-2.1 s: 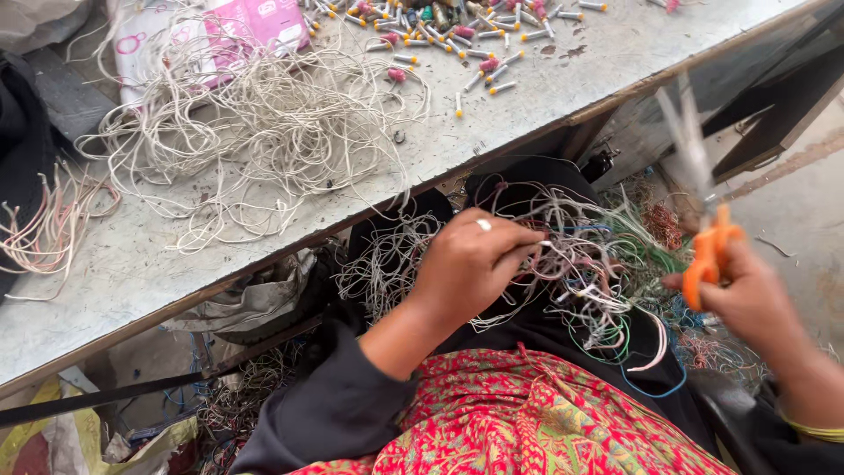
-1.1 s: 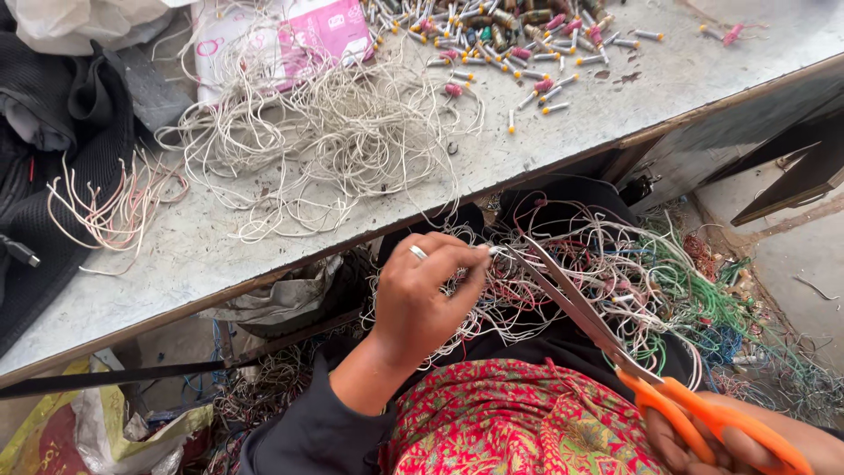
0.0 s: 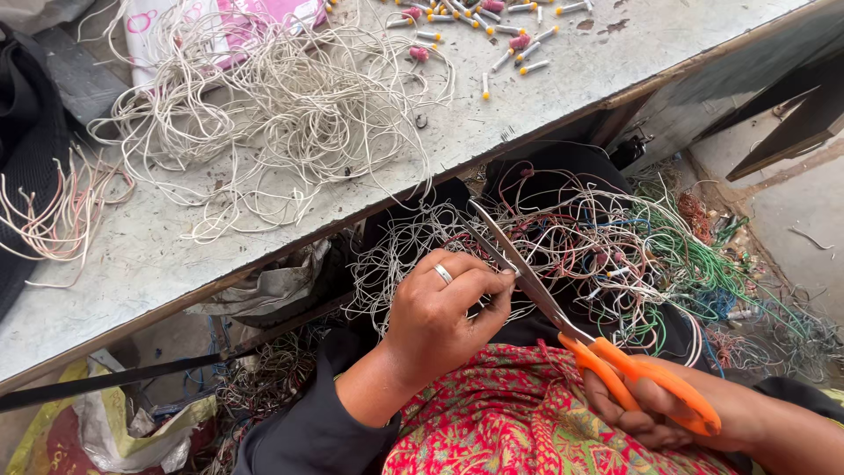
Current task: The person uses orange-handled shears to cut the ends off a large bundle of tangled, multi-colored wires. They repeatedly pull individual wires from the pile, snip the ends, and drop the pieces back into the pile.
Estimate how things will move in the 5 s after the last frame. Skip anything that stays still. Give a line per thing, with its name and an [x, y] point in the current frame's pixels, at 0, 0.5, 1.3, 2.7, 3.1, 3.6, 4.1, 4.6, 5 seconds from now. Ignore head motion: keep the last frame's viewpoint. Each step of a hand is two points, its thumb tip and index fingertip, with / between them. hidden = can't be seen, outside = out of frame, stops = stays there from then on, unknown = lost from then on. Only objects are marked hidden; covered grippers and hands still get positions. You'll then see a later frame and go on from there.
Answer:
orange-handled shears: [570, 330] [655, 276] [719, 264] [597, 333] [598, 326] [597, 329] [597, 332] [602, 338] [594, 328]
tangled multi-colored wire bundle: [567, 257] [567, 257] [528, 247] [543, 273] [567, 265] stops
white wire end with metal tip: hidden hidden hidden [462, 217] [509, 250] [515, 258] [521, 257] [528, 263] [547, 280]
left hand: [505, 290]/[502, 284] [463, 109]/[446, 36] [612, 276]/[631, 256] [454, 230]/[451, 221] [498, 266]/[497, 252] [504, 274]/[506, 259] [507, 276]/[512, 260] [512, 283]/[517, 267] [530, 299]/[538, 282]
right hand: [653, 383]/[591, 398] [742, 357]/[688, 380] [805, 350]/[738, 374] [640, 399]/[609, 386] [627, 405]/[638, 409] [629, 398]/[626, 404] [651, 399]/[650, 424] [644, 433]/[656, 432] [643, 396]/[643, 417]

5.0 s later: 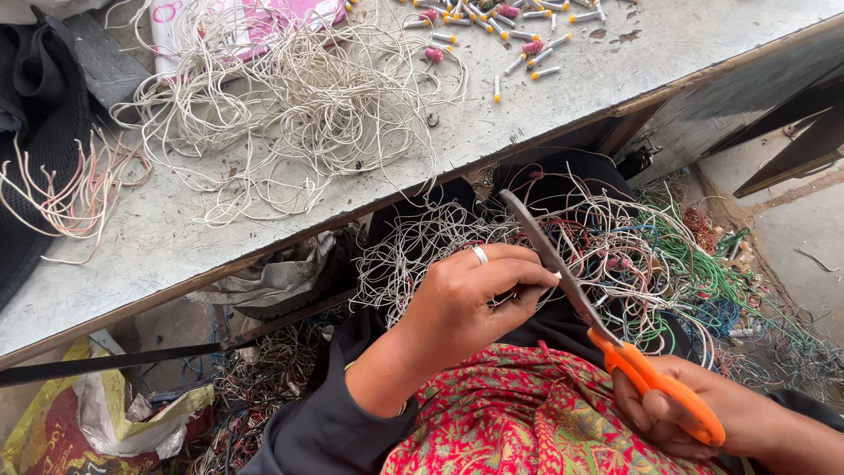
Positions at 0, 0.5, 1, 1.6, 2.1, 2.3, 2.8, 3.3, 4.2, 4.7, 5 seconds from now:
orange-handled shears: [600, 330] [662, 297] [648, 291] [629, 290] [624, 291] [619, 292] [619, 297] [617, 294] [611, 299] [581, 323] [582, 316]
tangled multi-colored wire bundle: [587, 257] [587, 257] [558, 267] [547, 271] [549, 273] [552, 273] [554, 274] [553, 275] [548, 271] [550, 270] [572, 271]
white wire end with metal tip: hidden hidden hidden hidden hidden hidden hidden hidden hidden [482, 209] [499, 216]
left hand: [540, 294]/[549, 277] [530, 200]/[551, 194] [514, 248]/[510, 231] [511, 262]/[514, 251] [510, 258]/[517, 259] [512, 253]/[525, 244] [521, 258]/[527, 255] [512, 254]/[532, 243] [516, 240]/[519, 231] [472, 214]/[472, 204] [491, 224]/[491, 216]
right hand: [647, 398]/[646, 421] [679, 376]/[673, 390] [686, 364]/[661, 383] [664, 353]/[646, 375] [656, 348]/[641, 373] [653, 352]/[637, 375] [651, 353]/[638, 379] [652, 353]/[638, 379] [662, 357]/[632, 380] [628, 355]/[603, 395] [633, 343]/[601, 378]

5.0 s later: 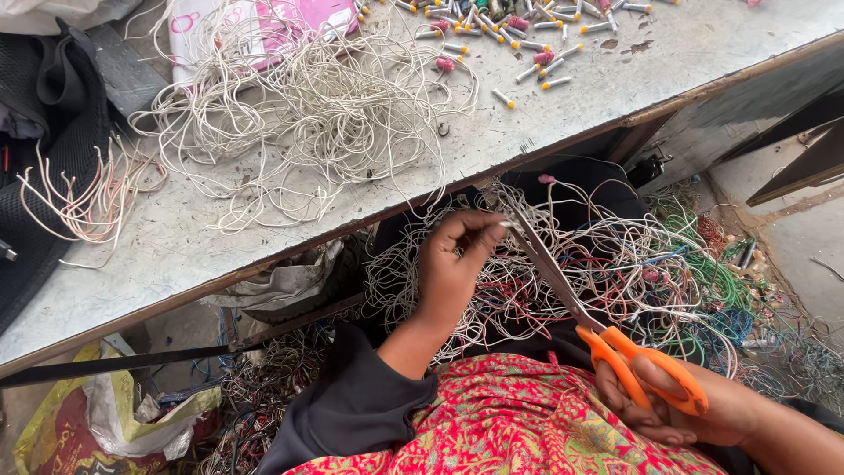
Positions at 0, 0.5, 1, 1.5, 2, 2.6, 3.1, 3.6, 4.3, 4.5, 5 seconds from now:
white wire end with metal tip: [506, 224] [542, 259] [534, 258] [537, 268] [538, 263] [538, 271] [535, 265] [526, 253] [519, 243] [520, 245] [537, 252]
left hand: [498, 232]/[499, 224] [529, 265]/[533, 255] [524, 266]/[528, 256] [528, 275]/[534, 266] [530, 268]/[534, 260] [527, 276]/[528, 271] [524, 270]/[526, 262] [518, 256]/[515, 252] [508, 245]/[508, 240] [507, 248]/[505, 243] [529, 265]/[525, 258]
right hand: [641, 352]/[608, 387] [658, 357]/[617, 398] [625, 352]/[615, 390] [622, 350]/[600, 390] [631, 373]/[587, 371] [631, 363]/[599, 401] [639, 364]/[601, 405] [641, 351]/[592, 387] [659, 360]/[599, 398] [663, 361]/[604, 400] [661, 358]/[599, 393]

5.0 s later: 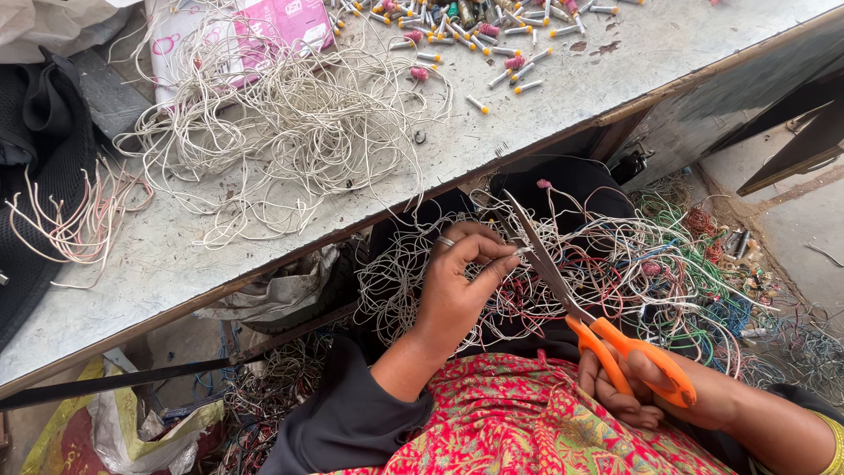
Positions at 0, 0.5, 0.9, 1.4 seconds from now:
white wire end with metal tip: [521, 251] [528, 258] [532, 262] [541, 278]
left hand: [513, 263]/[509, 257] [521, 268]/[520, 261] [524, 275]/[523, 267] [531, 290]/[528, 282]
right hand: [646, 352]/[591, 389] [635, 365]/[580, 379] [635, 352]/[580, 384] [626, 351]/[584, 384]

